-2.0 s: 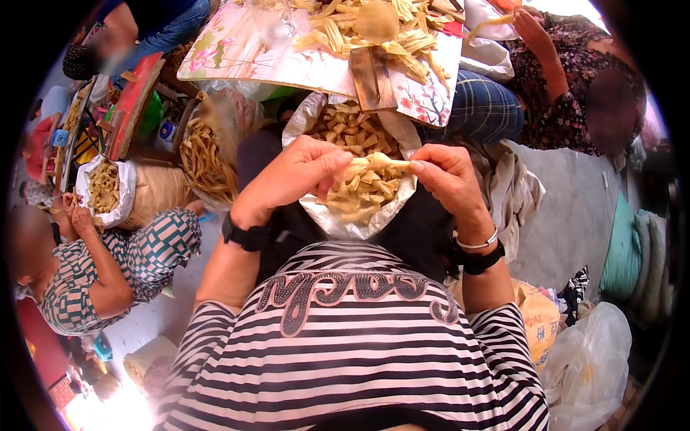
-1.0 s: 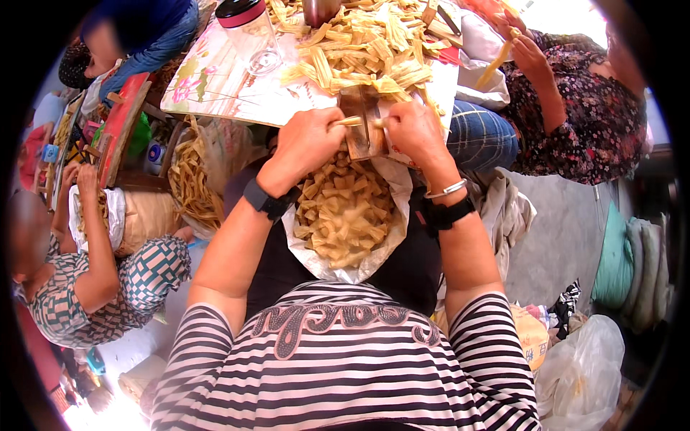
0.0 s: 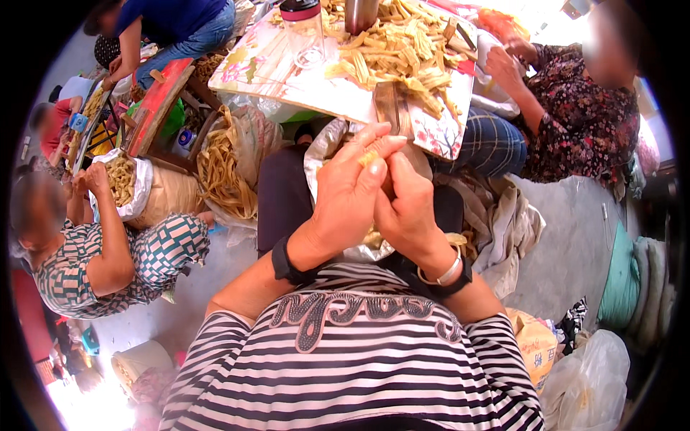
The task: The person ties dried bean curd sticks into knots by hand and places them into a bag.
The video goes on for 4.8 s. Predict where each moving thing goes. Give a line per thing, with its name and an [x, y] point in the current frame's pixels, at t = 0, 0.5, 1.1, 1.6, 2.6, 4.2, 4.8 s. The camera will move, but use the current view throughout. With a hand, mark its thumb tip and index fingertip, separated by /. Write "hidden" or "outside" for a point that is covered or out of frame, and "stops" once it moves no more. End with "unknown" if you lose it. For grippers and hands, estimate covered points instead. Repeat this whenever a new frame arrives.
long yellow dried bean curd strip: [372, 162] [386, 201] [389, 177] [394, 188] [391, 193] [381, 147] [370, 160]
left hand: [377, 156]/[389, 135] [373, 184]/[375, 182] [382, 184]/[370, 179] [363, 176]/[352, 192] [367, 186]/[348, 210] [388, 146]/[406, 150] [380, 163]/[387, 139]
right hand: [368, 176]/[373, 161] [390, 181]/[393, 198] [400, 180]/[390, 170] [420, 188]/[417, 193] [415, 189]/[415, 193] [395, 154]/[385, 166] [373, 182]/[376, 159]

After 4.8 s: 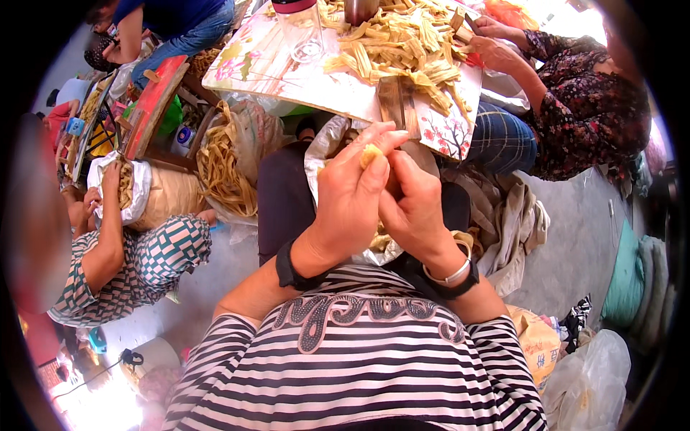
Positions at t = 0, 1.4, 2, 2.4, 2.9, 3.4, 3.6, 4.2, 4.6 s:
long yellow dried bean curd strip: [372, 157] [385, 176] [394, 187] [398, 96] [377, 138] [358, 142] [372, 156] [387, 197] [386, 208]
left hand: [383, 162]/[391, 135] [381, 182]/[360, 194] [384, 197]/[375, 190] [383, 102]/[379, 101] [390, 141]/[396, 135] [290, 78]/[315, 84] [366, 136]/[376, 116] [374, 181]/[378, 175] [377, 200]/[375, 195]
right hand: [375, 181]/[378, 156] [397, 188]/[388, 187] [405, 186]/[408, 192] [414, 99]/[412, 109] [390, 129]/[384, 147] [383, 162]/[377, 169] [368, 179]/[366, 162] [390, 183]/[386, 191] [400, 204]/[391, 204]

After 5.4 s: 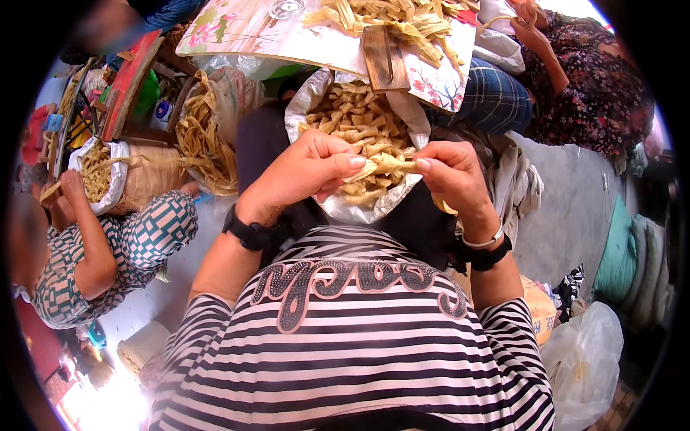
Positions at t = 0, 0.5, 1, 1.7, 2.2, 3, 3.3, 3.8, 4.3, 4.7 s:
long yellow dried bean curd strip: [388, 165] [395, 127] [384, 55] [359, 105] [370, 126] [371, 161] [388, 155] [382, 158] [379, 165] [396, 162]
left hand: [362, 158]/[340, 181] [378, 130]/[373, 121] [371, 60]/[363, 57] [348, 79]/[370, 91] [361, 112]/[369, 88] [362, 156]/[362, 156] [362, 142]/[359, 139] [362, 148]/[340, 162] [370, 175]/[362, 148] [375, 169]/[368, 167]
right hand: [418, 163]/[413, 170] [409, 126]/[413, 128] [400, 54]/[401, 56] [373, 109]/[364, 133] [362, 142]/[362, 117] [380, 164]/[379, 166] [406, 153]/[392, 157] [408, 163]/[404, 166] [399, 167]/[400, 169] [421, 155]/[421, 159]

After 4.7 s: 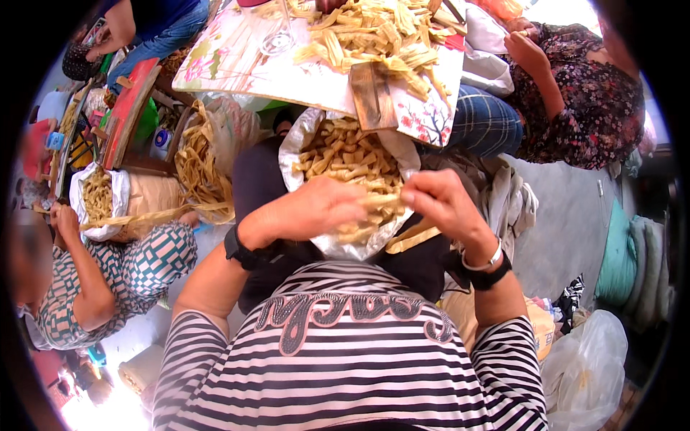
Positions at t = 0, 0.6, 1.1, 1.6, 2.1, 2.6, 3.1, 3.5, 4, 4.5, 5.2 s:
long yellow dried bean curd strip: [384, 200] [372, 96] [361, 144] [338, 167] [373, 178] [370, 204] [383, 195] [379, 205] [377, 210] [375, 93] [345, 145]
left hand: [364, 209]/[357, 206] [359, 100]/[353, 99] [366, 138]/[380, 146] [256, 99]/[289, 104] [357, 185]/[366, 173] [359, 191]/[358, 186] [377, 204]/[355, 216] [345, 201]/[328, 216] [362, 220]/[355, 214] [360, 98]/[355, 94] [324, 111]/[352, 124]
right hand: [408, 193]/[408, 196] [392, 91]/[394, 99] [368, 131]/[360, 156] [382, 186]/[362, 191] [381, 175]/[373, 190] [390, 212]/[376, 208] [398, 197]/[386, 197] [407, 204]/[406, 210] [401, 203]/[404, 206] [394, 91]/[393, 102] [358, 148]/[351, 167]

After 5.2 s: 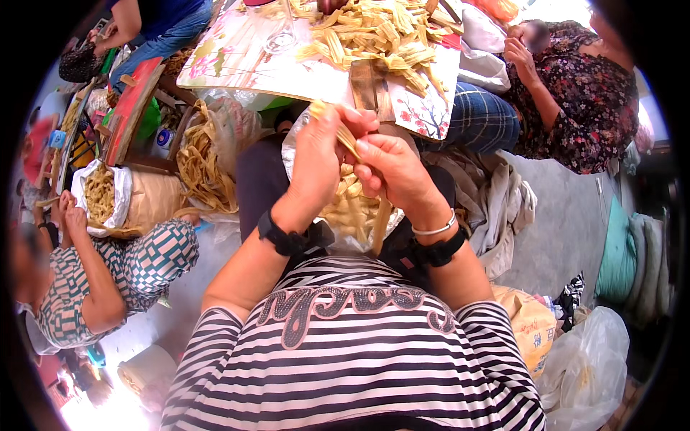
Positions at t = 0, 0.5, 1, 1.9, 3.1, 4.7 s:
long yellow dried bean curd strip: [347, 138] [361, 166] [377, 188] [384, 179] [373, 223] [367, 196]
left hand: [327, 105]/[354, 118] [356, 154]/[364, 128] [365, 179]/[369, 171] [383, 190]/[367, 189] [357, 228]/[348, 228] [379, 188]/[381, 160]
right hand: [359, 142]/[353, 159] [365, 173]/[356, 162] [388, 171]/[387, 184] [401, 185]/[383, 179] [394, 215]/[386, 219] [389, 171]/[378, 183]

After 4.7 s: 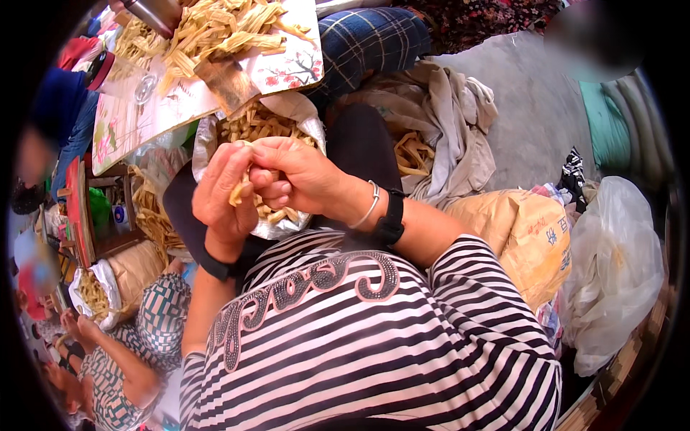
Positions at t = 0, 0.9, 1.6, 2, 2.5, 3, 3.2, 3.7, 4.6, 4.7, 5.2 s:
long yellow dried bean curd strip: [241, 189] [285, 178] [310, 184] [297, 181] [283, 169] [282, 198] [278, 198] [284, 244] [228, 78] [227, 79] [247, 113]
left hand: [240, 177]/[238, 146] [268, 171]/[267, 165] [287, 180]/[288, 174] [285, 178]/[288, 163] [293, 182]/[271, 189] [253, 212]/[250, 237] [245, 202]/[239, 204] [271, 263]/[267, 261] [220, 91]/[218, 93] [219, 91]/[216, 94] [238, 154]/[226, 142]
right hand: [254, 151]/[249, 169] [283, 162]/[289, 178] [320, 189]/[309, 191] [304, 157]/[302, 175] [295, 152]/[289, 172] [314, 180]/[321, 187] [303, 170]/[313, 193] [304, 238]/[318, 231] [242, 63]/[251, 66] [240, 67]/[246, 67] [262, 98]/[243, 120]

